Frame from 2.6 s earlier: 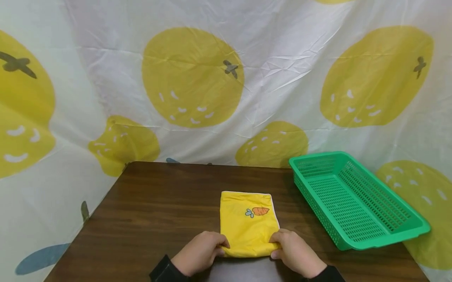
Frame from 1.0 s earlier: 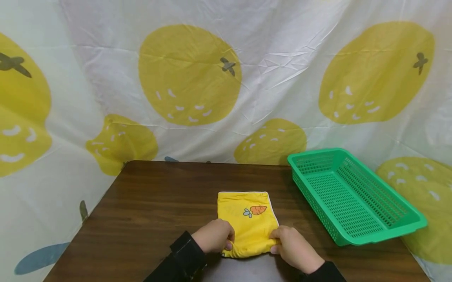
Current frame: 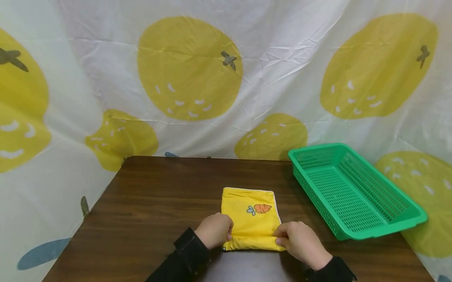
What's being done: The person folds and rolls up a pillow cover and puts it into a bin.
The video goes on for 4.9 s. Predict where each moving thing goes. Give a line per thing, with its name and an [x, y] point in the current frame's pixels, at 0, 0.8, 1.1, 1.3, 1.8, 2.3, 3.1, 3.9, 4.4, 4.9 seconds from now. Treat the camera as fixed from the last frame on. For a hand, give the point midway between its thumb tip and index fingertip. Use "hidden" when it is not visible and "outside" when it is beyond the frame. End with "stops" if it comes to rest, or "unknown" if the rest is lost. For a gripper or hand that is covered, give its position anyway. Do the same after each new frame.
left hand: [226, 231] [226, 239] [225, 233] [224, 232] [224, 229] [223, 230] [224, 234] [225, 234] [225, 226] [222, 222]

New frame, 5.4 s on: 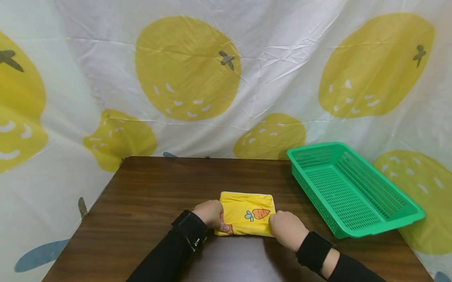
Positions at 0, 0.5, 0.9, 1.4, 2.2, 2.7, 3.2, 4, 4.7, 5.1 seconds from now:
left hand: [221, 221] [221, 221] [221, 221] [225, 221] [224, 233] [221, 228] [218, 226] [216, 225] [218, 221] [217, 225]
right hand: [268, 222] [268, 220] [269, 224] [269, 229] [265, 227] [263, 226] stops

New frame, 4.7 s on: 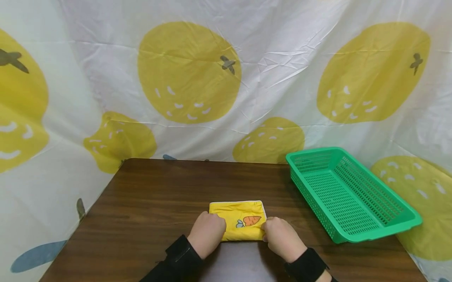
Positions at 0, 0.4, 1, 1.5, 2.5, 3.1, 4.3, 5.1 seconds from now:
right hand: [259, 231] [259, 230] [260, 227] [261, 219] [260, 230] [261, 226] [259, 219] [259, 218]

